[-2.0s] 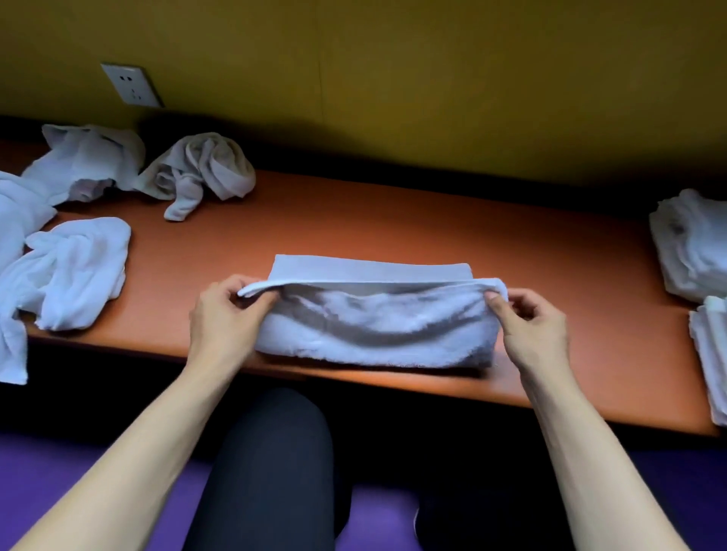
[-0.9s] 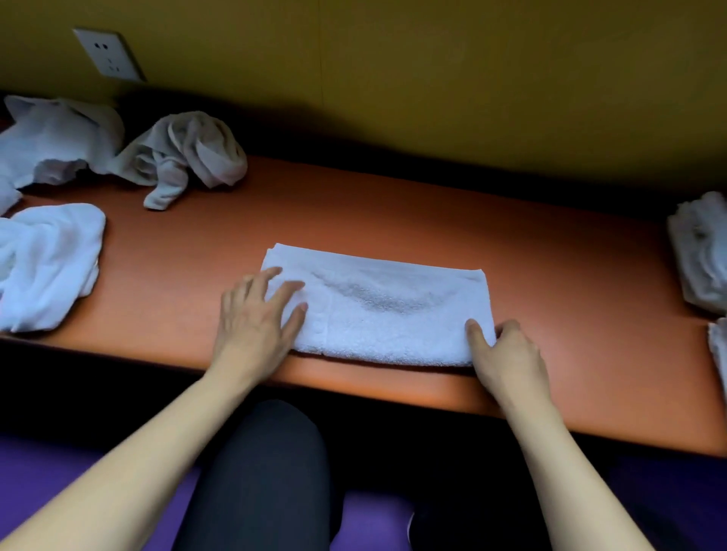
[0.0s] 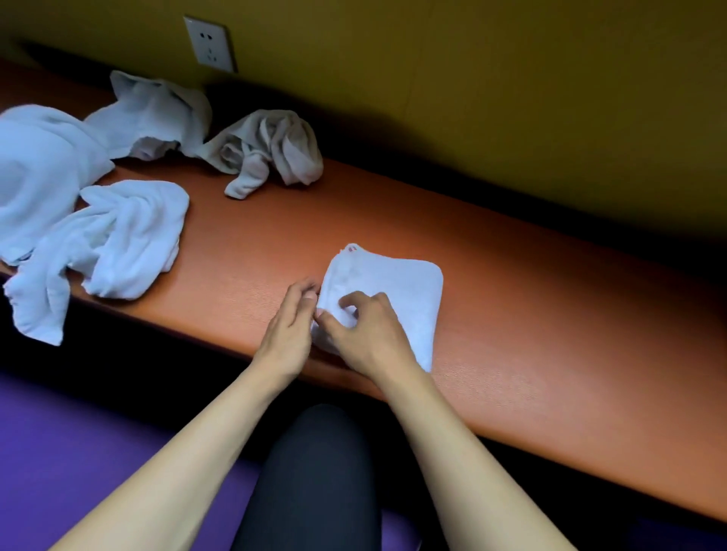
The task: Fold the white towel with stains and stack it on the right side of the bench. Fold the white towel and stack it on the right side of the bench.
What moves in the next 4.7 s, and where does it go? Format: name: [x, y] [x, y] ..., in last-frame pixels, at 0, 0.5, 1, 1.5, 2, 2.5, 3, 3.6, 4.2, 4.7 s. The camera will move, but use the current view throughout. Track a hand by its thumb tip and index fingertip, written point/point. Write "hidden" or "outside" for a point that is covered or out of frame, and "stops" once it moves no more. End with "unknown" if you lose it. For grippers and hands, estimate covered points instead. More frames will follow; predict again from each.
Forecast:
white towel with stains: [389, 298] [394, 305] [542, 312] [665, 307] [688, 294] stops
off-white towel: [269, 149] [269, 149] [269, 149] [269, 149] [269, 149] [269, 149] [269, 149] [272, 146] [365, 260] [436, 323]
left hand: [316, 294]/[321, 281] [356, 340]/[362, 310] [506, 344]/[518, 309] [634, 348]/[649, 306] [657, 341]/[671, 297] [560, 357]/[544, 333] [382, 278]/[375, 260] [292, 174]/[290, 147] [397, 315]/[402, 300] [423, 353]/[444, 313]
right hand: [323, 308]/[340, 301] [412, 377]/[408, 335] [562, 389]/[564, 346] [680, 362]/[705, 324] [708, 350]/outside [593, 372]/[596, 335] [434, 290]/[435, 255] [386, 255]/[393, 225] [408, 327]/[416, 298] [514, 380]/[512, 361]

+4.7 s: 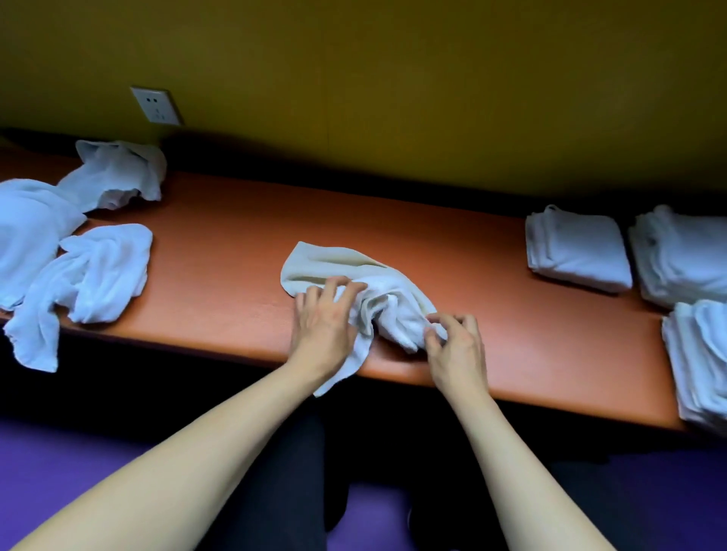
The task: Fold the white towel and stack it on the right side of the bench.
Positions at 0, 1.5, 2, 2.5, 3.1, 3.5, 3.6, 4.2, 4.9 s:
off-white towel: [366, 301] [409, 334] [390, 380] [382, 358] [361, 322] [357, 304] [357, 307] [357, 296] [408, 305]
left hand: [344, 322]/[360, 288] [331, 108]/[345, 122] outside/[25, 11] [50, 166]/[79, 207] [184, 197]/[192, 215] [239, 188]/[227, 195] [260, 203]/[238, 191] [495, 412]/[495, 380] [528, 367]/[526, 374]
right hand: [427, 333]/[425, 319] [456, 293]/[476, 302] [594, 369]/[607, 369] [702, 356]/[681, 342] [540, 248]/[533, 255] [516, 230]/[515, 226] [513, 236]/[519, 225] [506, 257]/[504, 244] [586, 229]/[568, 224]

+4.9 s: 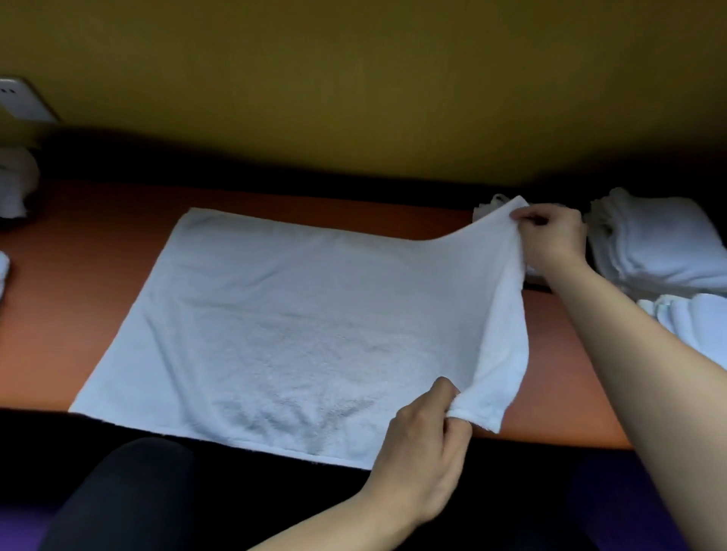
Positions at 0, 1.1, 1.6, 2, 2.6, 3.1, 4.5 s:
off-white towel: [324, 332] [154, 347] [173, 336] [183, 344] [159, 449] [176, 438] [227, 347]
left hand: [460, 411]/[458, 421] [30, 389]/[44, 431] [90, 413]/[74, 419] [85, 395]/[87, 395] [86, 504]/[89, 455] [82, 463]/[63, 464] [191, 368]/[197, 332]
right hand: [533, 222]/[513, 216] [170, 208]/[180, 175] [305, 378]/[312, 368] [286, 426]/[298, 432] [371, 458]/[374, 446] [390, 443]/[402, 410] [313, 312]/[311, 309]

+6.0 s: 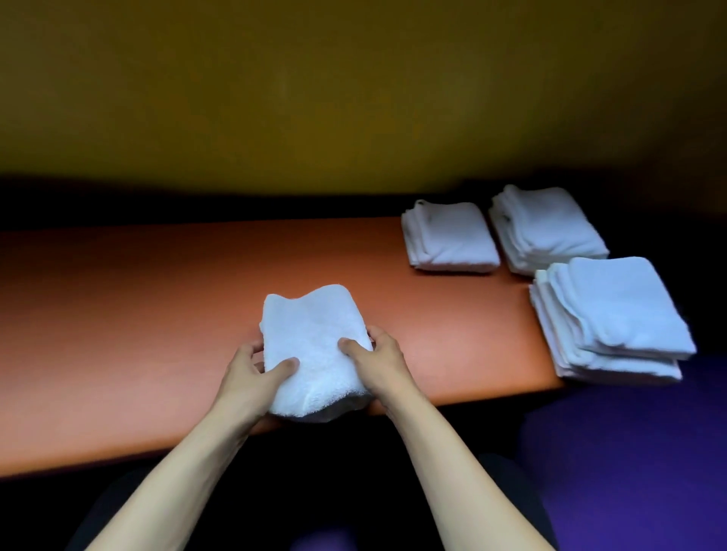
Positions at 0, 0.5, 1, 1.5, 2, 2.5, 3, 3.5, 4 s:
off-white towel: [316, 350] [408, 335] [464, 210] [442, 227] [456, 229] stops
white towel: outside outside outside outside outside outside outside outside [85, 341]
left hand: [298, 365]/[274, 346] [421, 350]/[397, 311] [470, 226]/[446, 190] [442, 244]/[431, 226] [404, 288]/[409, 252] [231, 324]/[232, 292] outside outside [98, 403]/[115, 367]
right hand: [343, 340]/[347, 336] [443, 344]/[454, 314] [493, 218]/[516, 197] [469, 239]/[478, 219] [438, 276]/[441, 248] [283, 293]/[279, 254] [99, 356]/[89, 318] [97, 388]/[88, 347] [163, 385]/[154, 336]

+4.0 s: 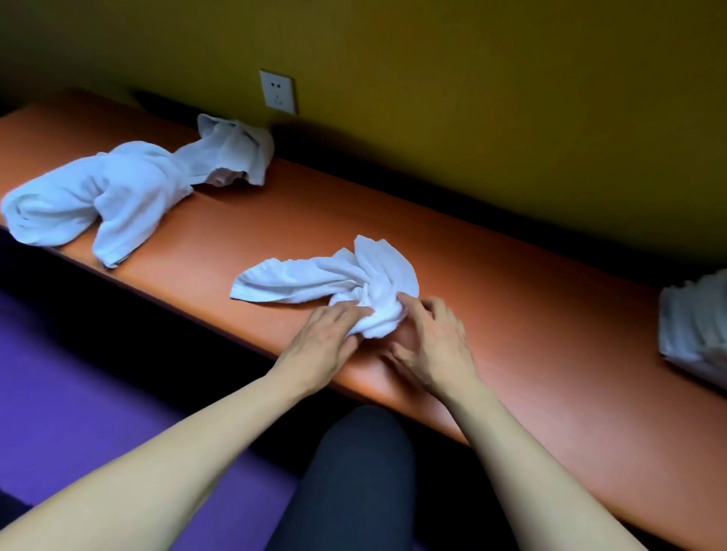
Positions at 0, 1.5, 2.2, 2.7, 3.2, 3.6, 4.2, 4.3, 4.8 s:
white towel: [358, 284] outside outside [568, 200] [628, 109] [461, 285] [451, 322] [451, 322] [446, 318]
left hand: [356, 339]/[368, 315] [507, 132]/[486, 94] [488, 232]/[512, 212] [310, 106]/[331, 108] [304, 8]/[330, 5] [267, 292]/[286, 292] [358, 329]/[361, 323] [427, 352]/[431, 346] [592, 517]/[607, 493]

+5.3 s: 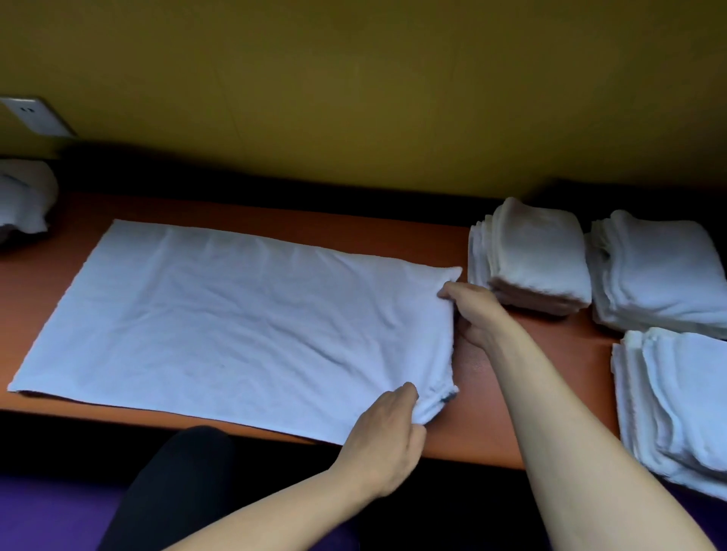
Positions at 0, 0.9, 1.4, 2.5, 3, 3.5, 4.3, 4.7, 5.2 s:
white towel: [256, 324] [295, 340] [241, 349] [251, 335] [239, 364] [237, 385] [269, 357] [262, 357] [201, 351]
left hand: [415, 419]/[409, 418] [447, 383]/[429, 382] [144, 370]/[136, 390] [129, 399]/[104, 402] [85, 422]/[72, 401] [82, 406]/[83, 407] [175, 368]/[176, 339] [177, 387]/[178, 352] [140, 377]/[153, 346]
right hand: [435, 295]/[437, 291] [507, 180]/[511, 178] [245, 191]/[244, 186] [337, 409]/[355, 416] [359, 435]/[363, 422] [364, 404]/[370, 409] [362, 346]/[377, 351] [344, 359]/[348, 367] [145, 335]/[152, 321]

